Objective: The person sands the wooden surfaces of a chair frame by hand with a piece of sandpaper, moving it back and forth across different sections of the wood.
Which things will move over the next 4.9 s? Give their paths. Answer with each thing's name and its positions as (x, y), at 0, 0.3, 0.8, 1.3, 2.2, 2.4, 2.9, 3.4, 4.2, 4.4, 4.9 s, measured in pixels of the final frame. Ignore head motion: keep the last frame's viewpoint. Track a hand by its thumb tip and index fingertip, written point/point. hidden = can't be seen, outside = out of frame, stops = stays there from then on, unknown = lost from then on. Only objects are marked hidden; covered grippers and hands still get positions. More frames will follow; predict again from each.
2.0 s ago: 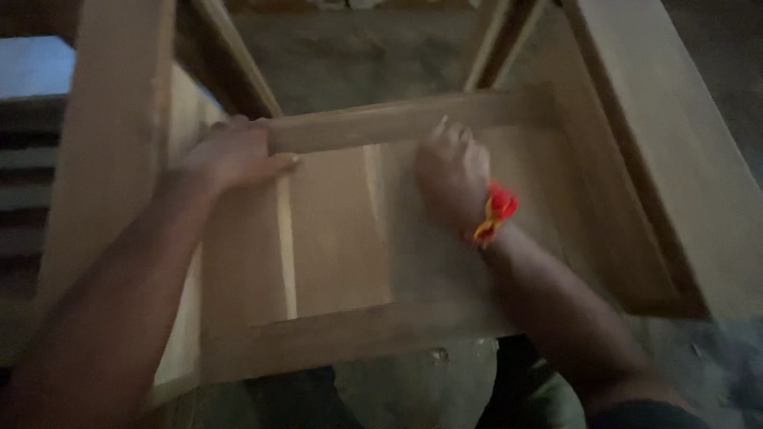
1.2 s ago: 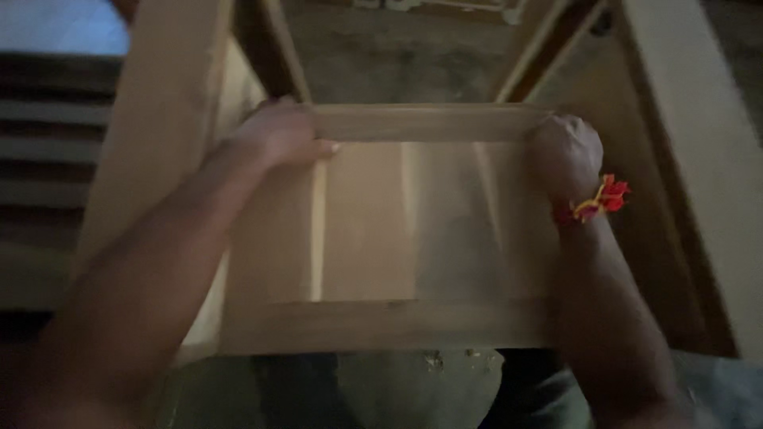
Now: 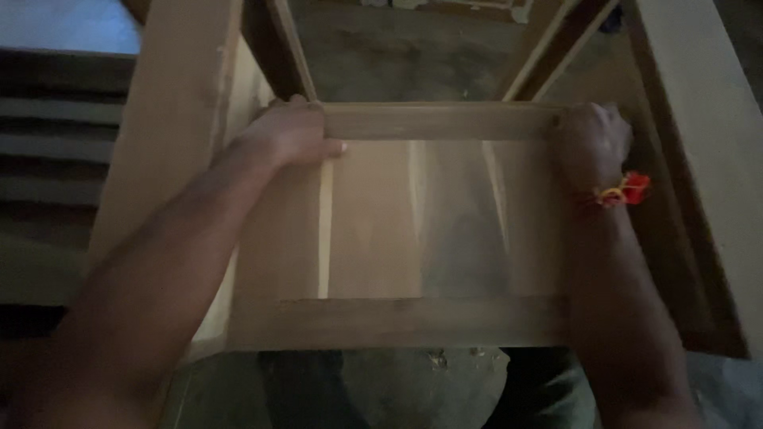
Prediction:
small piece of sandpaper: (584, 112) (454, 115) (479, 112) hidden hidden hidden (553, 118) (558, 118) (565, 117) (541, 131) (554, 117)
right hand: (528, 120)/(527, 117) (455, 145)/(450, 133) (475, 138)/(472, 128) (464, 145)/(460, 143) (529, 116)/(528, 103) (492, 130)/(490, 117) (529, 136)/(530, 126) (535, 140)/(537, 132) (539, 139)/(543, 133) (519, 148)/(523, 141) (539, 141)/(547, 139)

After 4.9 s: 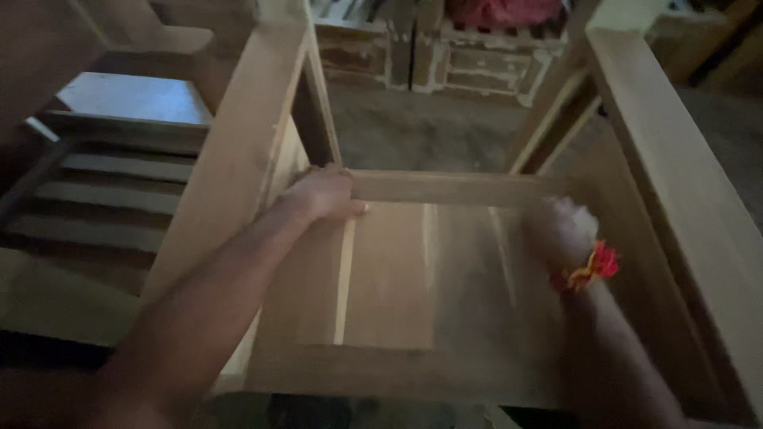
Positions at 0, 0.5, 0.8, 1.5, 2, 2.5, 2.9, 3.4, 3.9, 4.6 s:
small piece of sandpaper: (553, 201) (536, 205) (525, 207) (498, 212) (467, 210) (520, 207) (562, 204) hidden hidden (576, 197)
left hand: (365, 212)/(347, 187) (364, 214)/(347, 194) (365, 216)/(346, 192) (364, 219)/(341, 196) (365, 216)/(341, 195) (365, 215)/(341, 194) (364, 219)/(346, 200) (365, 221)/(350, 200) (394, 251)/(380, 219) (399, 267)/(375, 246)
right hand: (541, 221)/(548, 220) (533, 222)/(540, 221) (517, 241)/(523, 238) (504, 240)/(505, 237) (477, 243)/(473, 234) (494, 247)/(497, 247) (540, 222)/(542, 222) (515, 215)/(516, 211) (493, 222)/(493, 215) (552, 216)/(553, 208)

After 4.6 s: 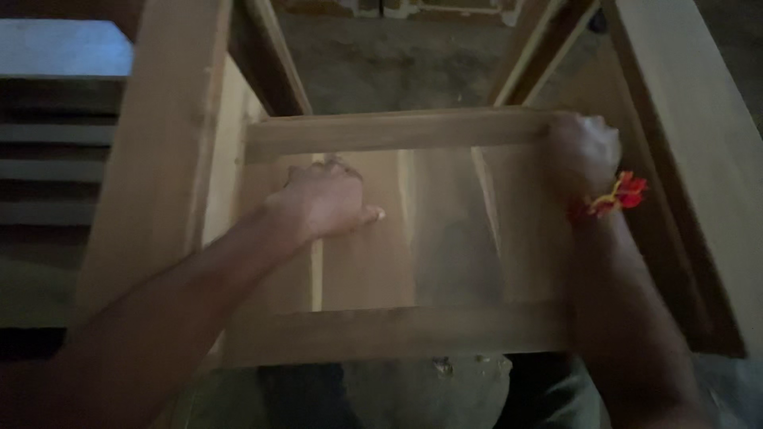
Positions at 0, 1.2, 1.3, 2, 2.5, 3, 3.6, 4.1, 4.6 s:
small piece of sandpaper: (575, 117) (489, 145) (501, 122) (553, 120) (560, 118) (491, 134) (400, 155) (357, 159) (317, 162)
left hand: (377, 216)/(351, 195) (340, 226)/(327, 200) (339, 226)/(324, 198) (346, 224)/(325, 193) (346, 229)/(324, 197) (341, 231)/(316, 195) (418, 297)/(392, 247) (412, 357)/(388, 336) (401, 348)/(379, 336)
right hand: (548, 142)/(548, 132) (479, 172)/(473, 154) (494, 150)/(490, 133) (534, 141)/(533, 123) (536, 137)/(536, 135) (455, 164)/(440, 149) (417, 187)/(403, 161) (451, 183)/(442, 171) (340, 186)/(325, 171)

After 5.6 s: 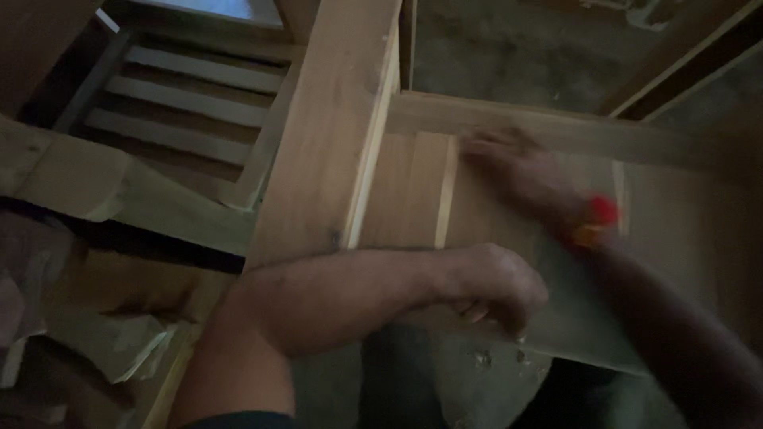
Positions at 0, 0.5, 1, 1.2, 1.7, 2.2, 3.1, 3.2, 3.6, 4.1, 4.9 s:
small piece of sandpaper: hidden hidden hidden hidden hidden hidden (427, 151) (420, 155) (389, 171) (391, 139) (394, 88)
left hand: (520, 332)/(501, 320) (516, 326)/(499, 315) (517, 329)/(500, 317) (519, 327)/(502, 316) (521, 334)/(509, 322) (513, 335)/(501, 321) (515, 354)/(504, 335) (510, 370)/(500, 349) (500, 374)/(492, 353) (503, 370)/(493, 352) (506, 370)/(493, 354)
right hand: (485, 169)/(471, 149) (572, 185)/(563, 159) (457, 153)/(440, 138) (578, 178)/(565, 151) (528, 173)/(521, 148) (499, 160)/(486, 141) (441, 172)/(426, 149) (418, 190)/(400, 174) (407, 183)/(390, 166) (402, 164)/(387, 143) (400, 132)/(388, 107)

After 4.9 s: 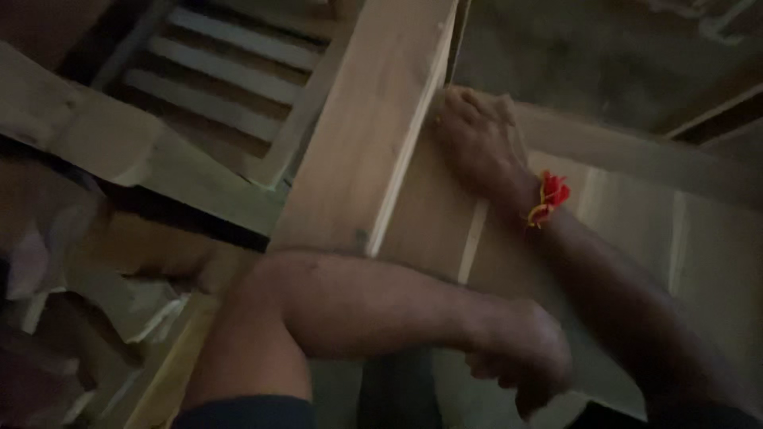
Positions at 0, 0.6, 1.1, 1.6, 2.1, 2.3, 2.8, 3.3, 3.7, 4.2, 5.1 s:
small piece of sandpaper: (446, 105) (449, 107) (435, 147) (436, 158) (438, 171) (438, 176) hidden hidden hidden hidden hidden
left hand: (527, 418)/(513, 398) (532, 420)/(508, 403) (536, 416)/(507, 395) (529, 422)/(503, 401) (529, 421)/(510, 396) (532, 423)/(511, 397) (532, 423)/(509, 393) (532, 423)/(511, 395) (532, 425)/(508, 395) (531, 424)/(513, 396) outside/(511, 412)
right hand: (446, 151)/(436, 123) (445, 146)/(434, 119) (437, 156)/(427, 127) (451, 155)/(448, 123) (522, 176)/(515, 156) (452, 188)/(440, 163) (461, 189)/(450, 165) (628, 200)/(627, 174) (528, 189)/(518, 173) (588, 221)/(588, 195) (529, 202)/(522, 176)

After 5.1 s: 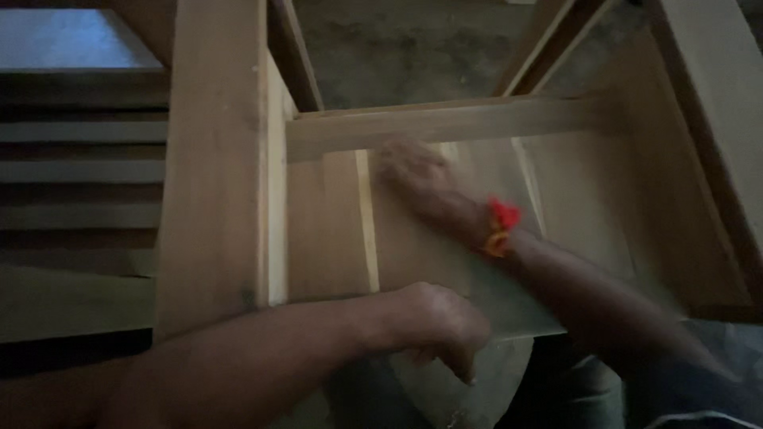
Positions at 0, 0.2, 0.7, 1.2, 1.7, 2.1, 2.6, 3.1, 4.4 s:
small piece of sandpaper: hidden hidden hidden hidden hidden (325, 185) (565, 162) (336, 220) hidden
left hand: (475, 396)/(454, 376) (472, 394)/(451, 374) (470, 384)/(448, 364) (463, 385)/(446, 366) (470, 375)/(453, 357) (463, 384)/(443, 365) (465, 378)/(453, 361) (462, 385)/(445, 369) (455, 387)/(450, 374)
right hand: (403, 183)/(388, 162) (511, 189)/(502, 163) (466, 187)/(455, 162) (388, 206)/(368, 187) (465, 182)/(452, 160) (349, 221)/(332, 195) (556, 203)/(552, 182) (363, 259)/(336, 227) (539, 206)/(525, 191)

